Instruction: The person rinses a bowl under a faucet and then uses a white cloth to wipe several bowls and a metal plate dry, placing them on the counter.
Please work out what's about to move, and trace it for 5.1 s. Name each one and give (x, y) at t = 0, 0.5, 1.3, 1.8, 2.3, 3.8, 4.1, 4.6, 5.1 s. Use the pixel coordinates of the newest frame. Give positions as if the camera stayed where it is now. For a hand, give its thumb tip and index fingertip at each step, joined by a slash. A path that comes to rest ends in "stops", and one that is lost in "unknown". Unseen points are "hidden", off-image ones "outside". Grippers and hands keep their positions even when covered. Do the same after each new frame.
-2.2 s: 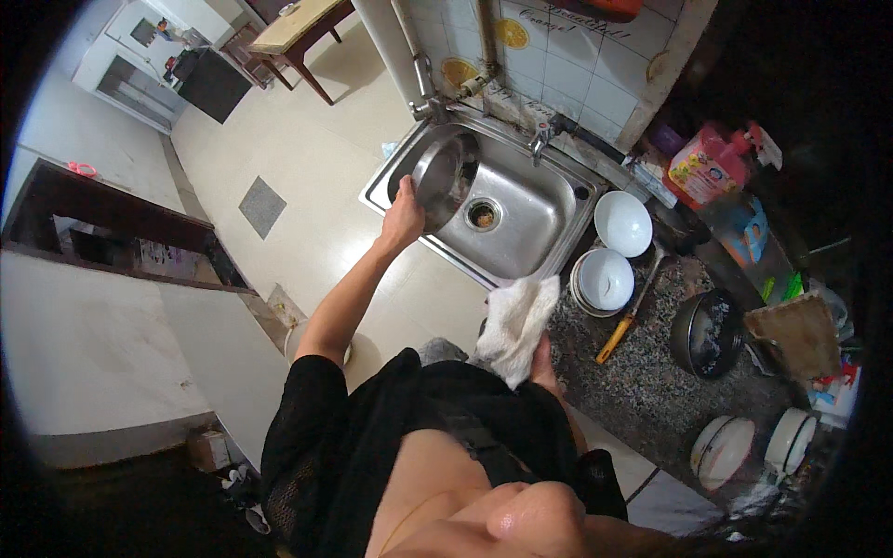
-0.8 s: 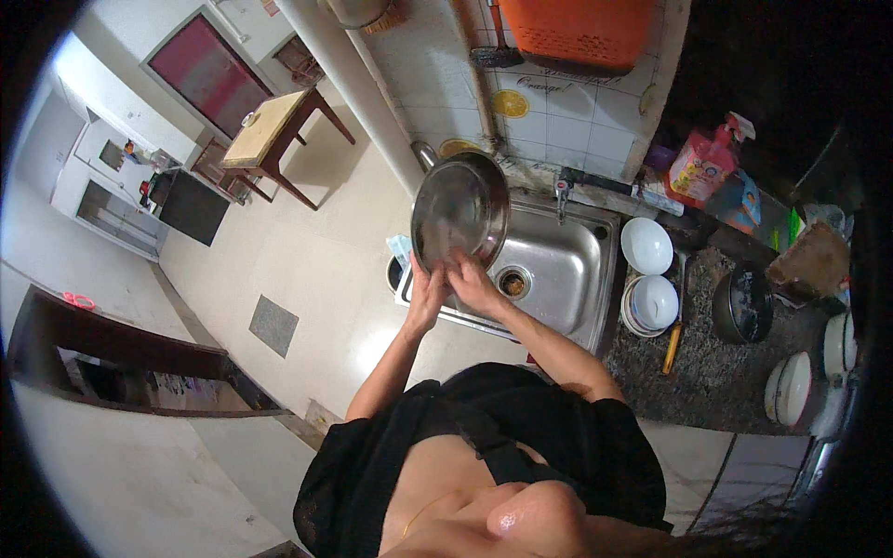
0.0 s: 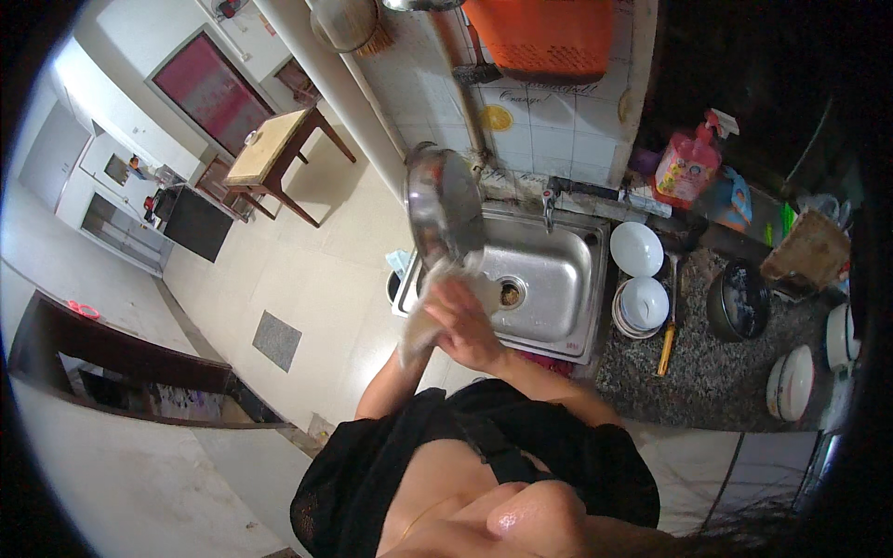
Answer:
deep metal plate: (445, 212) (464, 184) (435, 250) (422, 251) (461, 282) (515, 317) (599, 386) (725, 396) (734, 389)
white cloth: (438, 304) (434, 255) (485, 233) (498, 250) (517, 222) (500, 398) (563, 469) (675, 440) (673, 435)
left hand: (437, 273)/(451, 271) (452, 289)/(460, 292) (445, 264)/(467, 274) (460, 300)/(477, 311) (444, 301)/(471, 304) (468, 337)/(478, 314) (552, 382)/(561, 367) (617, 333)/(637, 304) (607, 317)/(614, 315)
right hand: (442, 332)/(434, 301) (446, 238)/(433, 206) (462, 239)/(474, 203) (494, 212)/(476, 213) (524, 212)/(495, 215) (502, 366)/(496, 369) (602, 432)/(583, 428) (701, 427)/(691, 419) (704, 423)/(687, 413)

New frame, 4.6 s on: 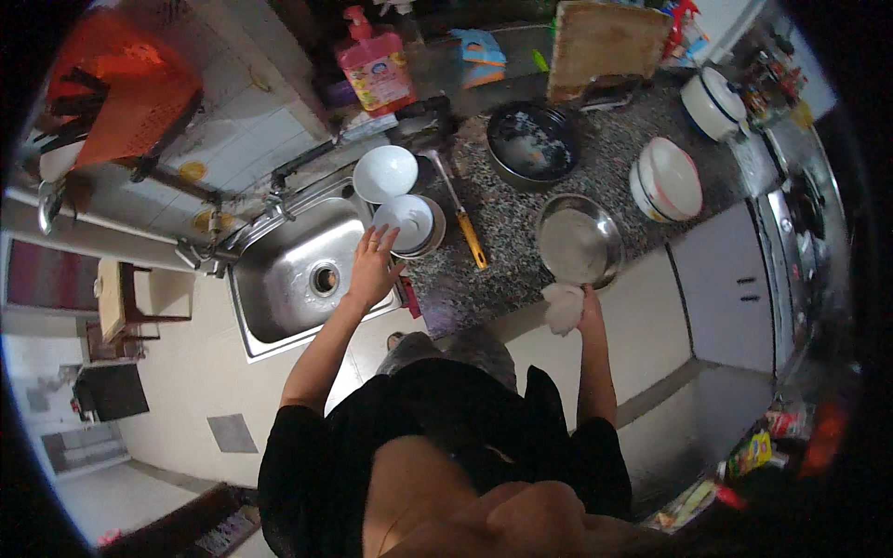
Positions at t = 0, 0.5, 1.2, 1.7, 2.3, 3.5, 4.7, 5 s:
white cloth: (562, 307) (553, 307) (367, 278) (273, 235) (273, 266) (252, 295) (260, 281) (267, 297)
blue-patterned white bowl: (405, 222) (406, 225) (279, 278) (258, 269) (249, 272) (254, 309) (239, 292) (250, 302)
left hand: (400, 267)/(397, 231) (391, 255)/(398, 248) (279, 285)/(285, 281) (271, 296)/(276, 287) (272, 295)/(276, 290) (252, 295)/(260, 273) (236, 282)/(256, 261) (252, 286)/(268, 268)
right hand: (583, 281)/(567, 279) (578, 277)/(554, 278) (378, 257)/(360, 258) (274, 237)/(262, 251) (262, 251)/(262, 244) (256, 279)/(226, 262) (266, 310)/(248, 301) (271, 304)/(265, 300)

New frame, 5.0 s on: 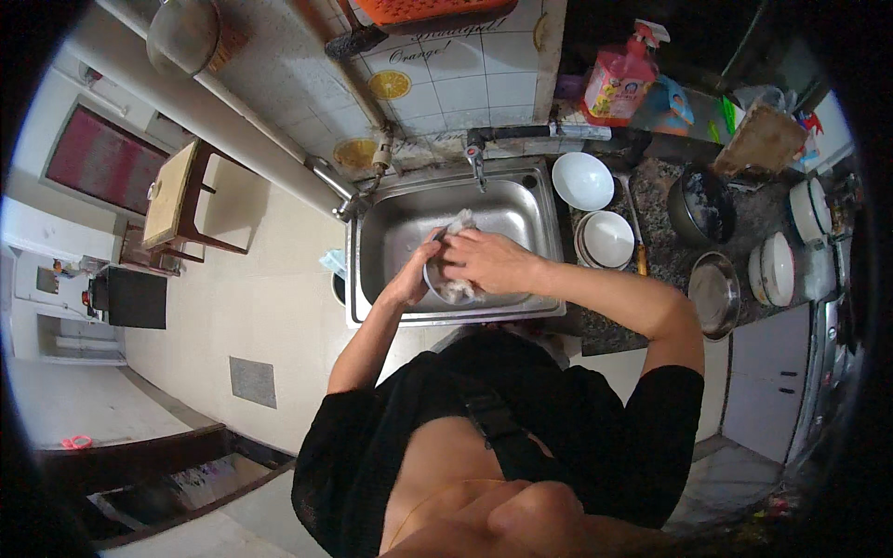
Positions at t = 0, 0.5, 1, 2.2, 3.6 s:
white cloth: (458, 265) (479, 266) (560, 298) (693, 315) (626, 277)
blue-patterned white bowl: (445, 265) (470, 236) (585, 292) (716, 291) (740, 297)
pink and white bowl: (608, 239) (608, 239) (608, 239) (582, 234) (480, 238)
left hand: (439, 245)/(454, 231) (478, 261)/(467, 217) (561, 264)/(569, 265) (581, 271)/(584, 262) (463, 231)/(473, 227)
right hand: (462, 275)/(454, 267) (477, 237)/(460, 235) (564, 298)/(564, 293) (706, 308)/(697, 300) (639, 288)/(630, 260)

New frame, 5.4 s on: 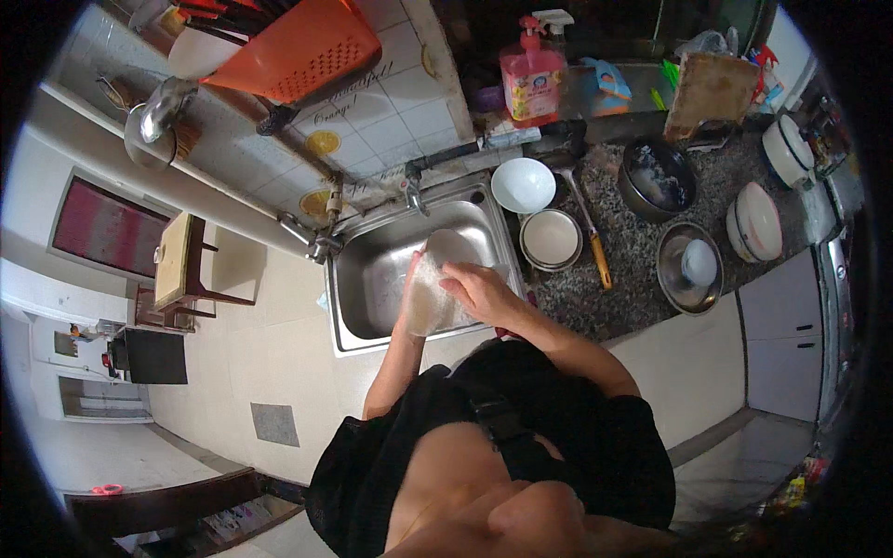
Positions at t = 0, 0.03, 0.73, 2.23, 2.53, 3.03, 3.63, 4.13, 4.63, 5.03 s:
white cloth: (428, 293) (427, 298) (477, 298) (458, 266) (468, 296) (464, 239) (485, 309) (629, 313) (689, 269) (689, 292)
pink and white bowl: (446, 257) (447, 256) (450, 260) (455, 255) (443, 250) (450, 280) (474, 251) (634, 273) (702, 258) (700, 260)
white ribbed bowl: (551, 237) (551, 237) (551, 237) (551, 237) (551, 237) (551, 237) (551, 237) (551, 237) (530, 242) (526, 228)
left hand: (412, 253)/(439, 240) (406, 254)/(441, 241) (468, 280)/(439, 233) (422, 235)/(448, 226) (441, 257)/(439, 217) (438, 239)/(478, 239) (466, 246)/(477, 217) (568, 254)/(563, 246) (518, 253)/(500, 240) (517, 247)/(519, 241)
right hand: (453, 280)/(447, 261) (456, 277)/(450, 258) (441, 261)/(440, 243) (473, 282)/(458, 256) (465, 276)/(444, 263) (471, 309)/(457, 261) (473, 297)/(480, 242) (630, 297)/(635, 286) (691, 282)/(694, 259) (702, 281)/(706, 251)

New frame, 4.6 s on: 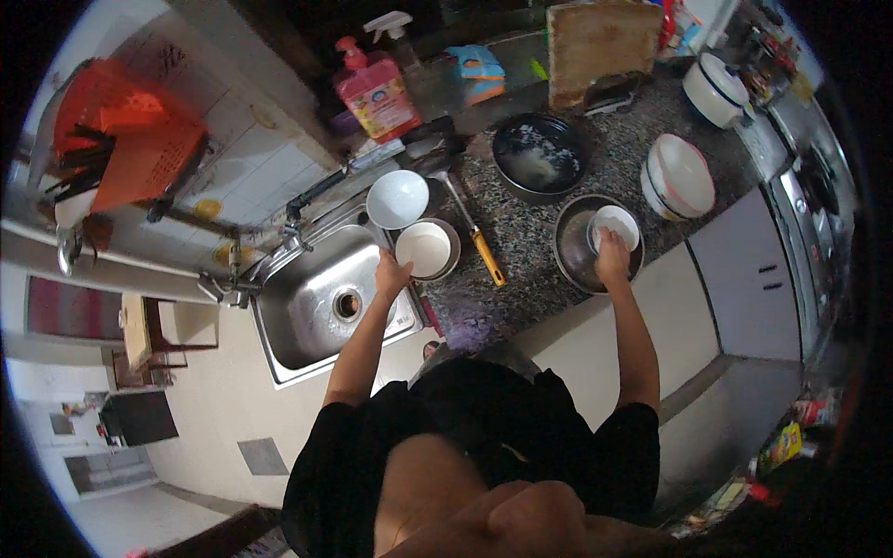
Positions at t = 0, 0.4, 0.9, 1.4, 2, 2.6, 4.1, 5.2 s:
white cloth: (601, 243) (604, 268) (489, 259) (305, 308) (304, 318) (307, 300) (308, 309) (248, 348)
white ribbed bowl: (423, 250) (407, 241) (306, 328) (301, 310) (294, 293) (293, 301) (286, 302) (263, 308)
left hand: (411, 264)/(392, 255) (398, 263)/(404, 255) (310, 321)/(292, 315) (280, 305)/(296, 299) (280, 300)/(279, 289) (277, 300)/(273, 288) (291, 311)/(302, 305) (281, 313)/(296, 304)
right hand: (606, 256)/(604, 231) (617, 254)/(616, 221) (503, 249)/(501, 220) (295, 296)/(296, 279) (309, 319)/(295, 310) (322, 316)/(304, 305) (290, 272)/(292, 276) (242, 336)/(221, 323)

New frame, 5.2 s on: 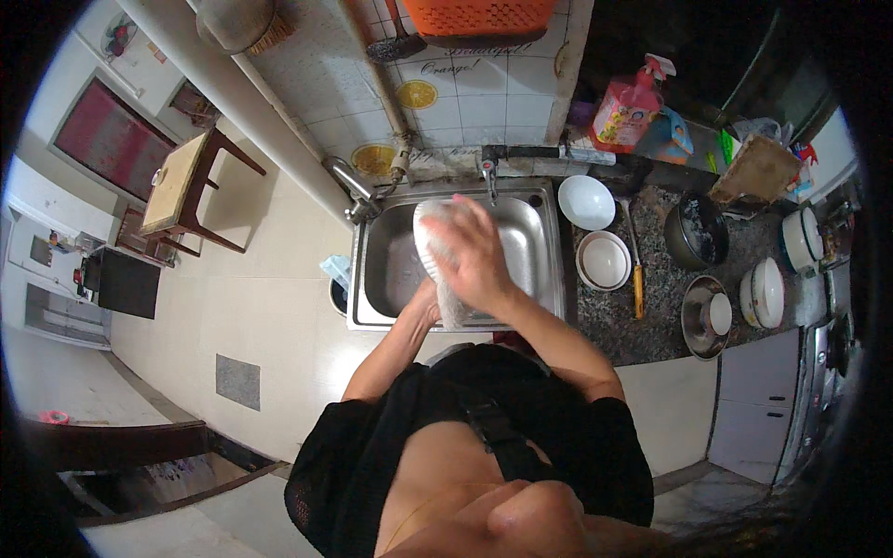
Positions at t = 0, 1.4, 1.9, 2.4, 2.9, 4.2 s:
white cloth: (446, 272) (473, 266) (559, 272) (655, 382) (714, 354) (595, 280)
white ribbed bowl: (431, 234) hidden (565, 257) (648, 315) (726, 310) (739, 306)
pink and white bowl: (604, 259) (604, 259) (604, 259) (604, 259) (591, 259) (471, 245)
left hand: (458, 250)/(474, 248) (445, 227)/(464, 227) (481, 251)/(473, 281) (600, 351)/(617, 343) (583, 305)/(585, 280) (462, 244)/(467, 236)
right hand: (438, 253)/(428, 223) (454, 247)/(447, 222) (525, 254)/(507, 247) (636, 355)/(640, 333) (721, 328)/(721, 324) (610, 281)/(609, 250)

